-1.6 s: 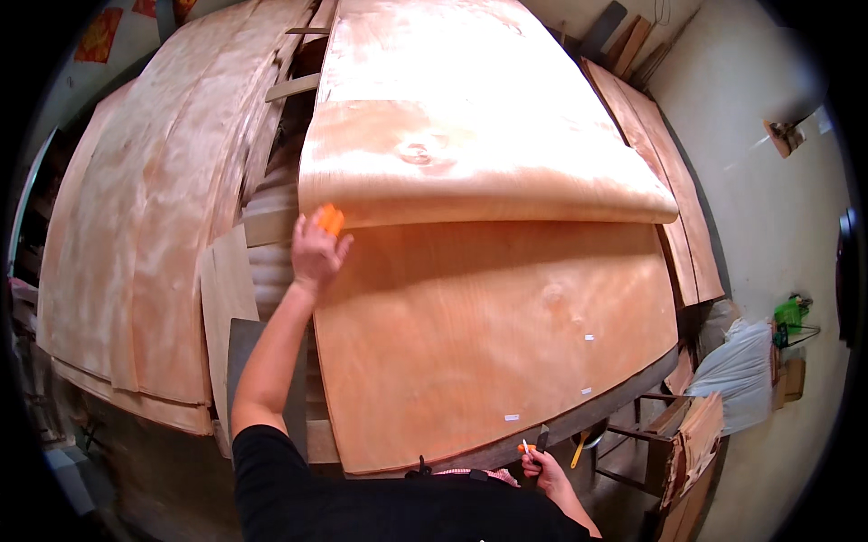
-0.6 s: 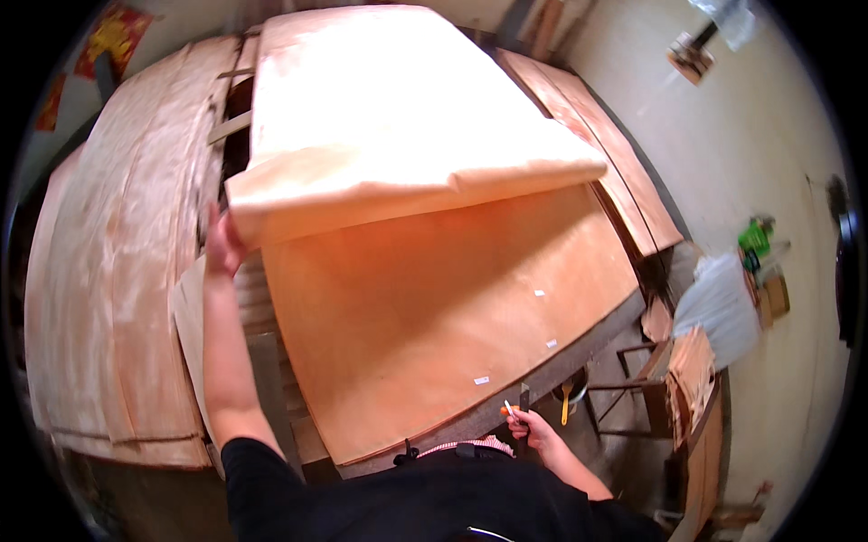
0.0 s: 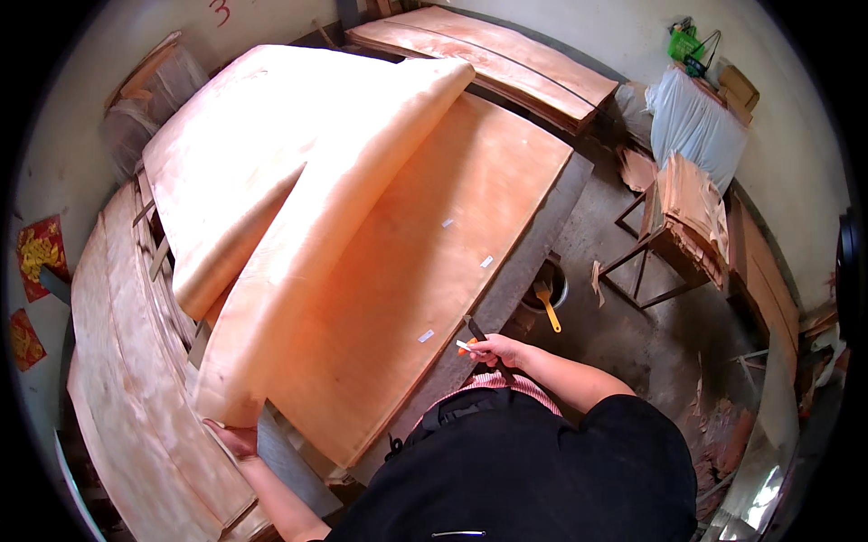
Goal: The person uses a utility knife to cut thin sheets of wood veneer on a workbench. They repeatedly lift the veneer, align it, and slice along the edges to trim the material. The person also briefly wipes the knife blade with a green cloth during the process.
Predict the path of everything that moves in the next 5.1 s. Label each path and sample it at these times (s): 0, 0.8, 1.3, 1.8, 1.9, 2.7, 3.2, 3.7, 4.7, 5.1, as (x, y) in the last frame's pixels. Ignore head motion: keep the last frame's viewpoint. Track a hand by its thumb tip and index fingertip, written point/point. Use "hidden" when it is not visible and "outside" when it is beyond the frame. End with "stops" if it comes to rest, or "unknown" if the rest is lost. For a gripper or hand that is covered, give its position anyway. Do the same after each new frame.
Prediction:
black utility knife: (486, 344) (479, 310) (416, 319) (413, 342) (410, 348) (408, 349) (410, 350) (405, 299) (464, 305) (548, 357)
large thin wood veneer sheet: (332, 217) (365, 284) (374, 273) (378, 287) (378, 287) (378, 287) (378, 287) (378, 287) (378, 287) (363, 284)
white paper tape strip: (464, 346) (472, 337) (415, 338) (411, 364) (408, 369) (406, 368) (409, 367) (390, 319) (378, 328) (373, 327)
left hand: (202, 420)/(228, 393) (406, 377)/(379, 371) (436, 388)/(399, 381) (442, 387)/(406, 380) (442, 387)/(407, 380) (444, 378)/(409, 370) (448, 378)/(417, 373) (437, 373)/(408, 364) (411, 339)/(383, 326) (406, 341)/(374, 338)
right hand: (469, 347)/(462, 352) (480, 330)/(472, 333) (419, 333)/(420, 333) (417, 358)/(419, 357) (413, 363)/(416, 362) (409, 365)/(414, 361) (416, 358)/(419, 351) (399, 312)/(397, 313) (452, 317)/(455, 317) (541, 367)/(537, 367)

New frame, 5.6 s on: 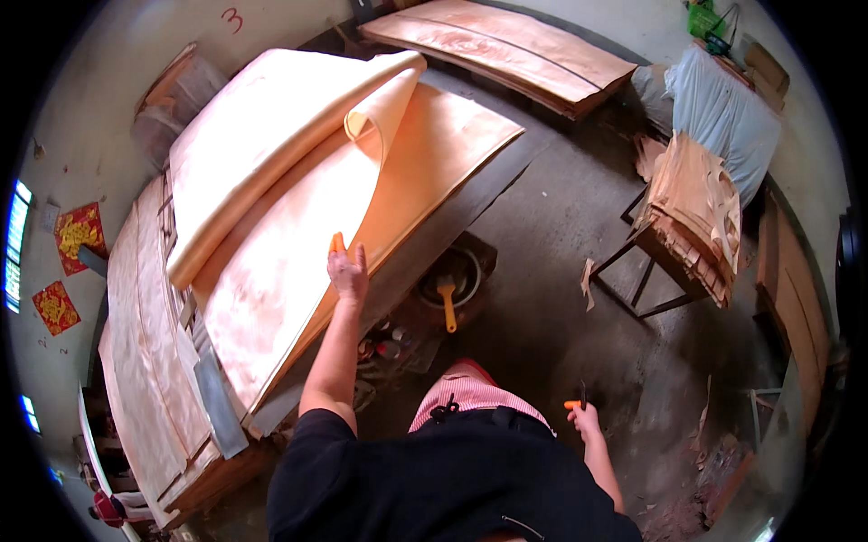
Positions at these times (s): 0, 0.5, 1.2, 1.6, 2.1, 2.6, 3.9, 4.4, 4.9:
black utility knife: (583, 402) (626, 332) (585, 172) (515, 96) outside outside (518, 120) (517, 142) (522, 126)
large thin wood veneer sheet: (301, 244) (356, 216) (385, 200) (386, 215) stops
white paper tape strip: hidden hidden hidden (320, 1) outside outside (520, 141) (519, 160) (518, 149)
left hand: (364, 246)/(342, 236) (442, 203)/(429, 198) (486, 186)/(460, 177) (475, 178)/(455, 187) (457, 168)/(435, 173) (457, 167)/(434, 171) (463, 167)/(441, 167) (538, 151)/(515, 141) (539, 153)/(515, 143)
right hand: (574, 406)/(569, 405) (617, 334)/(612, 332) (582, 178)/(578, 179) (508, 98)/(503, 100) outside outside (520, 125)/(522, 130) (519, 146)/(521, 149) (522, 132)/(520, 133)

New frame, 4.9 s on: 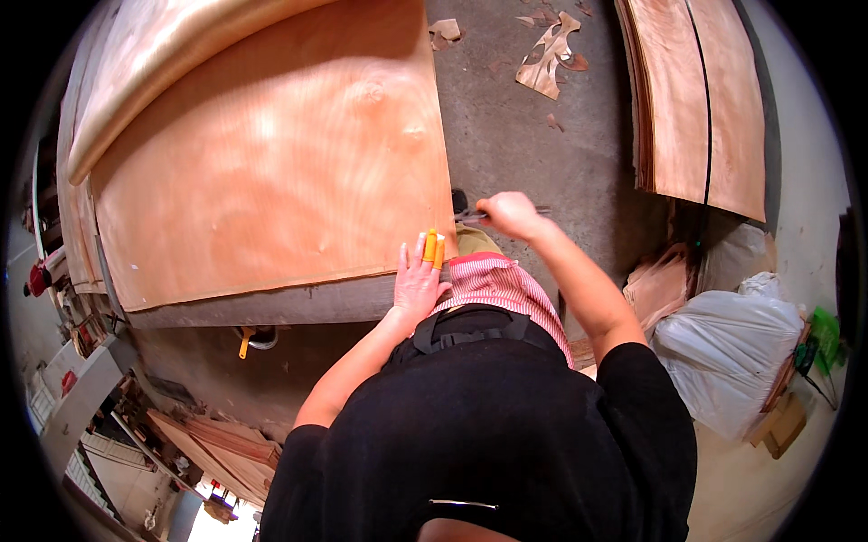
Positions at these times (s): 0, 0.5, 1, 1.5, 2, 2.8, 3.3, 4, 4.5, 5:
black utility knife: (499, 211) (461, 159) (465, 160) (503, 144) (531, 259) (399, 218) (402, 223) (526, 300) (465, 318) (296, 380)
white paper tape strip: (468, 218) (437, 165) (440, 171) (482, 149) (507, 247) (446, 239) (444, 242) (485, 278) (461, 270) (291, 325)
left hand: (449, 286)/(439, 243) (450, 213)/(433, 173) (456, 212)/(434, 170) (447, 212)/(436, 174) (406, 296)/(408, 264) (370, 284)/(343, 254) (399, 279)/(376, 245) (422, 326)/(407, 295) (404, 358)/(382, 334) (311, 408)/(295, 398)
right hand: (482, 223)/(483, 217) (445, 172)/(448, 175) (450, 173)/(453, 176) (502, 157)/(498, 155) (513, 257)/(510, 257) (390, 236)/(393, 234) (398, 245)/(410, 238) (517, 292)/(505, 287) (456, 321)/(455, 313) (287, 380)/(293, 377)

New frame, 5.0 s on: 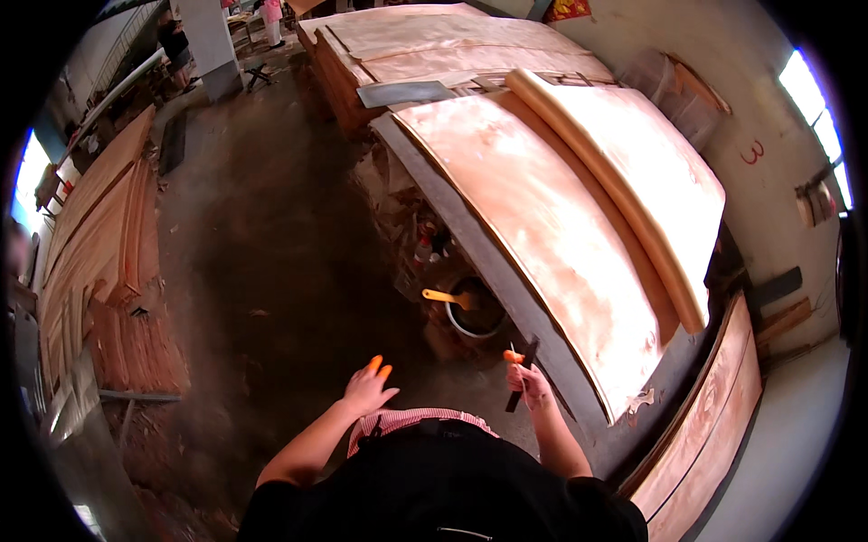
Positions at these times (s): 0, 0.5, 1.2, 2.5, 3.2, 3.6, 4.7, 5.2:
black utility knife: (522, 374) (431, 259) (435, 156) (456, 122) (503, 143) (495, 204) (481, 166) (461, 164)
large thin wood veneer sheet: (631, 169) (631, 169) (631, 169) (631, 169) (631, 169) (631, 169) (583, 154) (571, 153)
white paper tape strip: (513, 348) (417, 257) (418, 146) (446, 119) (497, 136) (500, 202) (483, 163) (463, 160)
left hand: (398, 391)/(390, 367) (326, 331)/(319, 319) (364, 159)/(366, 155) (431, 127)/(436, 118) (434, 126)/(442, 118) (487, 83)/(494, 73) (512, 63)/(512, 67) (498, 52)/(507, 68)
right hand: (520, 365)/(517, 370) (423, 266)/(418, 272) (423, 150)/(419, 154) (447, 120)/(445, 125) (496, 136)/(492, 142) (502, 202)/(497, 201) (479, 161)/(474, 162) (460, 158)/(456, 161)

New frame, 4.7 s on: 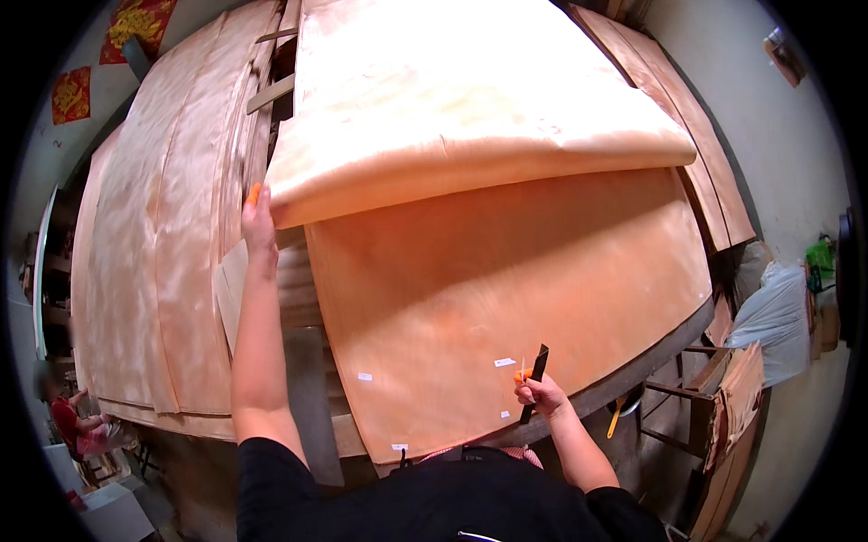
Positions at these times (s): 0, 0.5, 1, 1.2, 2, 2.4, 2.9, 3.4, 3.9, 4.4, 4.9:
black utility knife: (536, 379) (536, 413) (529, 429) (535, 437) (572, 437) (620, 427) (573, 371) (531, 373) (534, 376) (555, 361) (516, 293)
large thin wood veneer sheet: (468, 135) (478, 169) (484, 211) (481, 242) (488, 276) (509, 292) stops
white paper tape strip: (522, 369) (521, 408) (508, 435) (516, 441) (563, 449) (615, 436) (564, 388) (528, 393) (532, 395) (543, 380) (510, 308)
left hand: (265, 188)/(265, 182) (237, 216)/(279, 205) (248, 318)/(307, 302) (304, 347)/(340, 340) (502, 387)/(488, 366) (552, 413)/(547, 381) (534, 413)/(516, 392) (538, 413)/(515, 395) (541, 413)/(520, 390) (539, 417)/(520, 389) (522, 355)/(504, 336)
right hand: (528, 380)/(516, 380) (526, 411)/(513, 408) (515, 436)/(500, 428) (520, 441)/(508, 434) (562, 448)/(549, 443) (609, 437)/(598, 433) (567, 387)/(565, 387) (531, 388)/(534, 386) (528, 391)/(531, 387) (550, 365)/(550, 360) (510, 306)/(512, 306)

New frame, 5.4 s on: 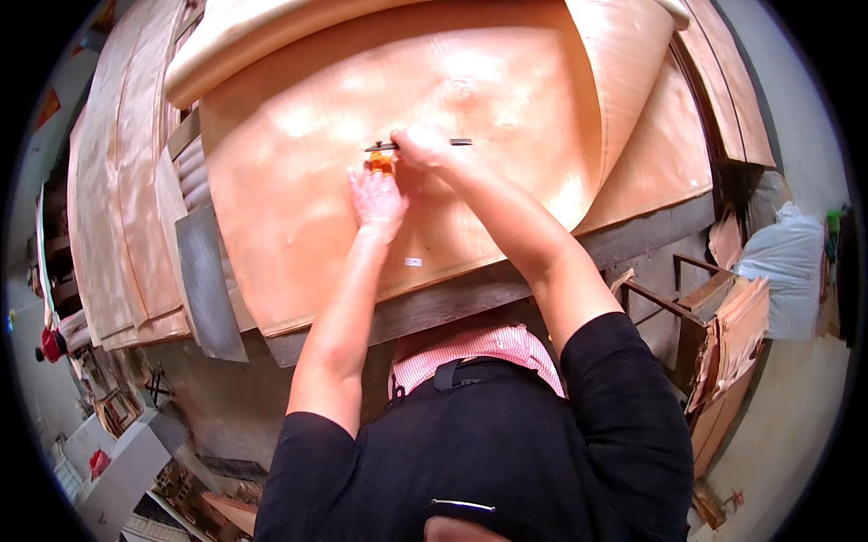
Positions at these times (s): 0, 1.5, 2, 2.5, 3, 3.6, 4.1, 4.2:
black utility knife: (414, 144) (533, 184) (528, 183) (561, 183) (591, 298) (555, 380) (579, 374) (595, 371)
white paper tape strip: (384, 154) (539, 199) (546, 201) (556, 205) (547, 202) stops
left hand: (412, 194)/(384, 164) (532, 249)/(517, 211) (538, 244)/(525, 209) (542, 233)/(528, 194) (544, 293)/(550, 258) (421, 400)/(411, 385) (500, 373)/(494, 353) (537, 360)/(530, 340)
right hand: (404, 147)/(407, 148) (534, 199)/(535, 193) (526, 196)/(533, 187) (554, 194)/(561, 190) (581, 303)/(576, 301) (553, 384)/(550, 377) (578, 379)/(577, 374) (594, 376)/(592, 371)

